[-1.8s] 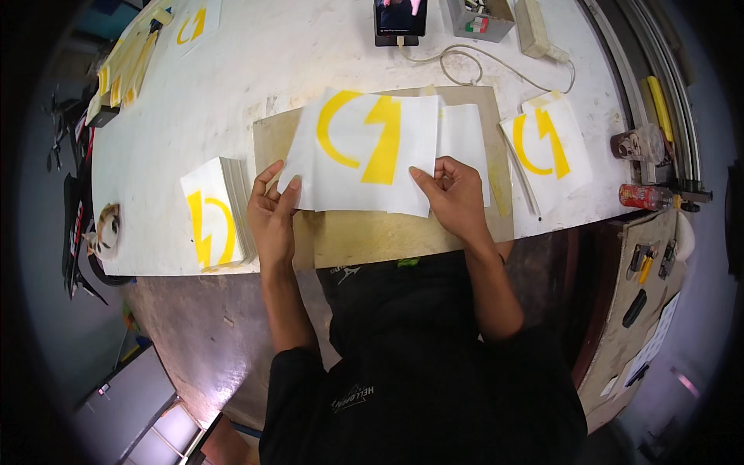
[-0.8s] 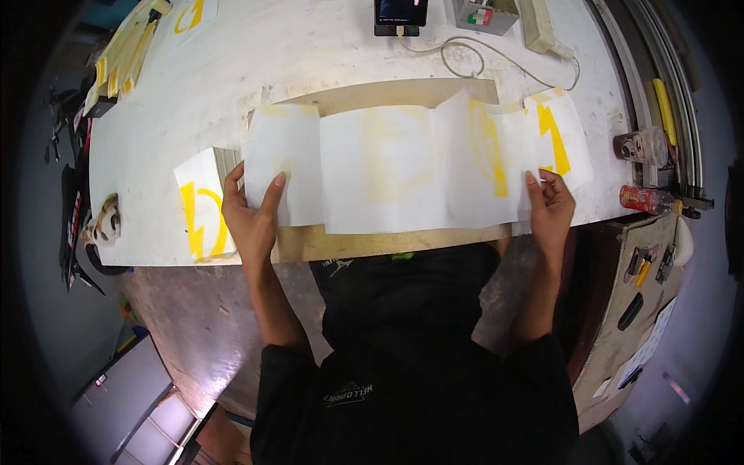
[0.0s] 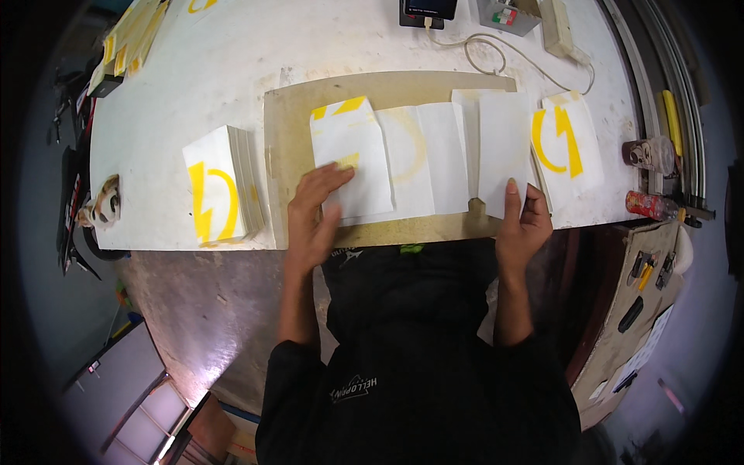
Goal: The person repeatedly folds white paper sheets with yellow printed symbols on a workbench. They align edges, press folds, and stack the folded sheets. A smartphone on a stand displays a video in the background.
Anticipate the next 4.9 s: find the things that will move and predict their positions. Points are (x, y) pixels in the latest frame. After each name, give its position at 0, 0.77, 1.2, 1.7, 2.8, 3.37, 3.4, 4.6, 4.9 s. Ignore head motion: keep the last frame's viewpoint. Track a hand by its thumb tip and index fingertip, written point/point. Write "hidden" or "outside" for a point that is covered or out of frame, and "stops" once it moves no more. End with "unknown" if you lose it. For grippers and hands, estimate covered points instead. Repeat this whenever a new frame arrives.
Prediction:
long creased white paper with yellow logo: (416, 158) (413, 161) (411, 161) (376, 172) (376, 188) (543, 194) (584, 212) (623, 340) (624, 352)
black oblong stapler: (631, 313) (631, 313) (631, 313) (631, 313) (631, 313) (631, 313) (631, 313) (635, 350) (626, 348)
left hand: (351, 206)/(337, 165) (329, 181)/(309, 167) (332, 183)/(323, 172) (324, 180)/(331, 181) (326, 205)/(321, 198) (367, 179)/(368, 166) (370, 177)/(372, 164) (378, 161)/(378, 152) (388, 165)/(385, 155)
right hand: (508, 186)/(510, 183) (503, 176)/(532, 168) (509, 173)/(528, 173) (395, 244)/(414, 202) (427, 186)/(427, 186) (555, 232)/(555, 233) (586, 254)/(586, 254) (631, 343)/(635, 353) (620, 288)/(630, 293)

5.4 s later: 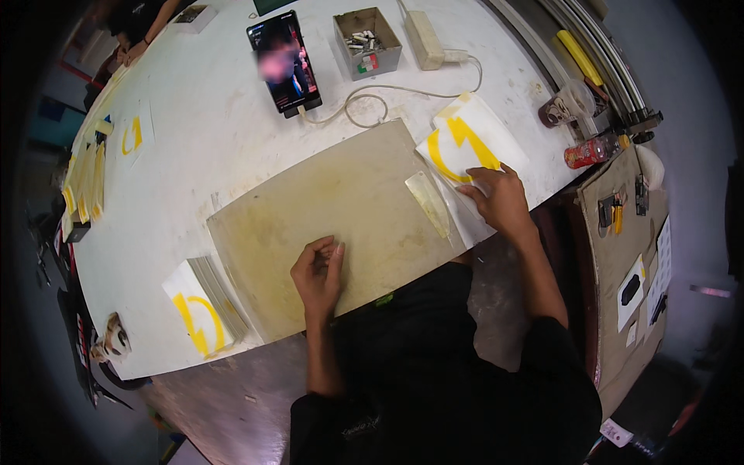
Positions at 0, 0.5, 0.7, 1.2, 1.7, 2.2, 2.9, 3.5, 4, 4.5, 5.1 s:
white paper envelope sheet with yellow logo: hidden (429, 159) (412, 165) (406, 187) (406, 191) (397, 201) (390, 213) (361, 244) (366, 255) (369, 277) (370, 283)
white paper envelope sheet with yellow logo: (471, 149) (397, 179) (382, 205) (565, 155) (480, 113) (475, 147) stops
left hand: (338, 248)/(331, 240) (336, 249)/(331, 238) (324, 236)/(326, 226) (377, 214)/(350, 203) (393, 218)/(365, 203) (386, 239)/(373, 219) (391, 276)/(373, 251) (297, 265)/(298, 245) (309, 261)/(322, 267) (343, 293)/(336, 268) (349, 304)/(340, 269)
right hand: (465, 186)/(470, 173) (424, 229)/(425, 224) (400, 248)/(406, 238) (595, 199)/(593, 199) (514, 140)/(515, 140) (476, 189)/(476, 185) (441, 223)/(446, 214) (419, 224)/(421, 225) (416, 231)/(417, 232) (395, 264)/(387, 251) (396, 273)/(388, 258)

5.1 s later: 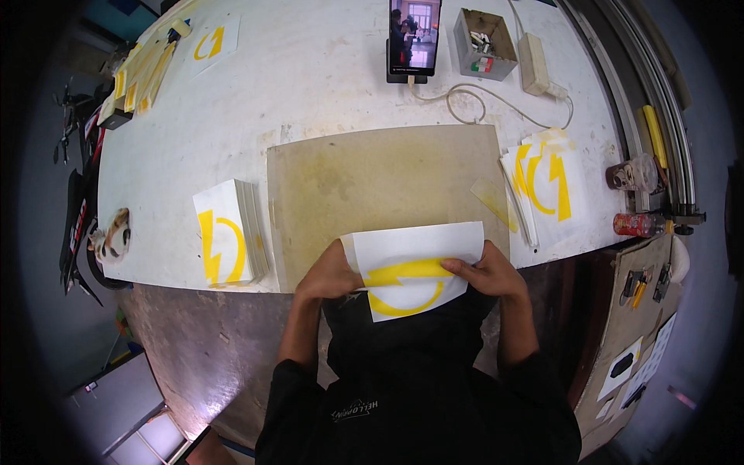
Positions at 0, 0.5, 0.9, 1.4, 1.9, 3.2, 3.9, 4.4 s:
white paper envelope sheet with yellow logo: (414, 269) (414, 248) (397, 231) (400, 195) (397, 190) (408, 205) stops
left hand: (386, 281)/(389, 244) (360, 244)/(353, 224) (358, 240)/(350, 225) (338, 193)/(364, 173) (368, 223)/(338, 198) (395, 284)/(382, 254) (380, 278)/(369, 250) (371, 257)/(358, 234)
right hand: (443, 267)/(438, 251) (459, 242)/(453, 229) (436, 221)/(427, 219) (446, 215)/(434, 191) (432, 202)/(439, 201) (371, 230)/(371, 193) (370, 225)/(364, 188) unknown

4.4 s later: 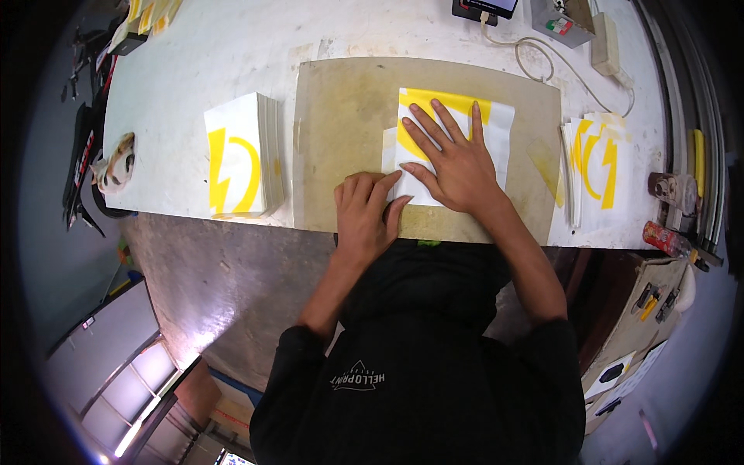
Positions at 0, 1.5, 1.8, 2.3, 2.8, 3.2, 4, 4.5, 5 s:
white paper envelope sheet with yellow logo: (451, 150) (450, 149) (448, 166) stops
left hand: (405, 200)/(396, 171) (420, 196)/(417, 109) (413, 191)/(420, 169) (414, 227)/(419, 196) (414, 223)/(418, 197) (417, 204)/(419, 188) (404, 200)/(407, 185) (412, 203)/(418, 191) (414, 201)/(413, 173)

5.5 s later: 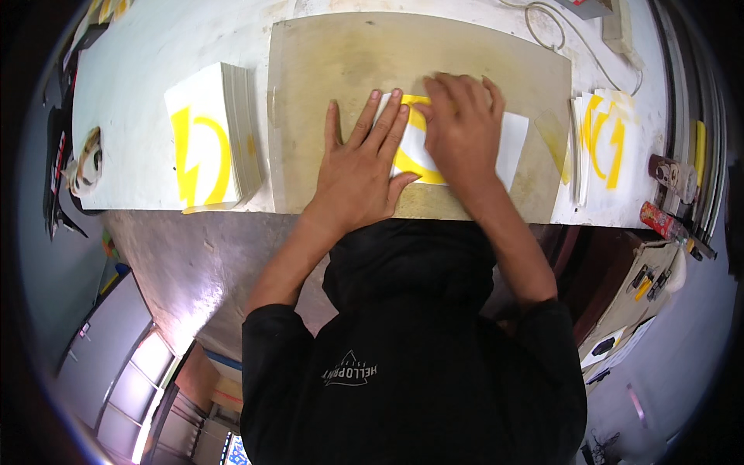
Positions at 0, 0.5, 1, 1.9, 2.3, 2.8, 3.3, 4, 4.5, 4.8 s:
white paper envelope sheet with yellow logo: (451, 143) (450, 138) (442, 137) (438, 139) (459, 145) (446, 129) (435, 118) (436, 112) (432, 95) (171, 112)
translucent yellowish plastic creasing tool: (553, 149) (553, 149) (529, 158) (415, 132) (469, 134) (457, 227) (465, 188) (478, 163) (551, 166) (551, 166)
left hand: (410, 174)/(405, 107) (412, 170)/(394, 102) (410, 177)/(385, 115) (412, 184)/(382, 126) (440, 147)/(435, 112) (424, 151)/(434, 124) (416, 152)/(423, 117) (416, 186)/(427, 114) (410, 157)/(412, 133) (191, 177)/(185, 165)
right hand: (418, 110)/(425, 90) (406, 206)/(438, 149) (522, 172)/(542, 152) (435, 149)/(439, 128) (467, 154)/(466, 138) (456, 240)/(449, 226) (474, 198)/(463, 182) (464, 174)/(465, 151) (575, 167)/(594, 159) (586, 170)/(592, 162)

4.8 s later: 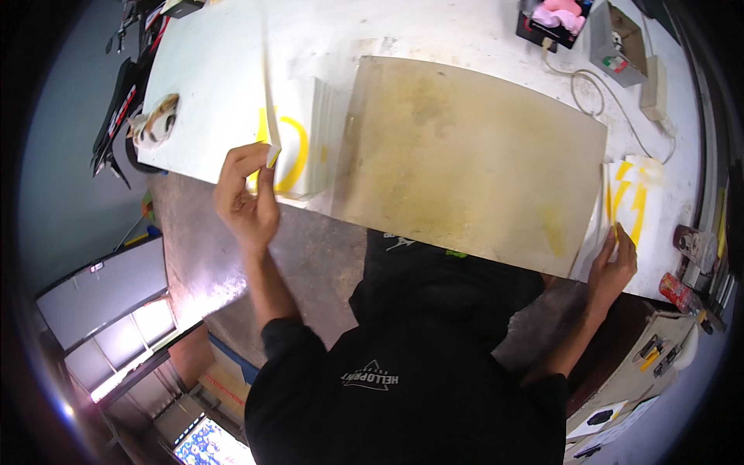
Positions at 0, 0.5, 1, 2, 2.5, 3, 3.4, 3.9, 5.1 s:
white paper envelope sheet with yellow logo: (270, 105) (279, 127) stops
white paper envelope sheet with yellow logo: (632, 200) (637, 206) (468, 196) (490, 206) (478, 205) (473, 213) (474, 214) (473, 216) (461, 215)
left hand: (272, 162)/(270, 151) (283, 199)/(278, 182) (414, 184)/(429, 175) (417, 168)/(438, 180) (414, 183)/(426, 194) (413, 187)/(422, 198) (415, 193)/(425, 204) (413, 191)/(422, 201) (419, 199)/(422, 187)
right hand: (612, 232)/(619, 226) (624, 250)/(627, 244) (519, 226)/(536, 206) (543, 224)/(543, 228) (551, 194)/(540, 197) (541, 206)/(538, 209) (541, 208)/(548, 208) (536, 215)/(543, 207) (518, 219)/(525, 217)

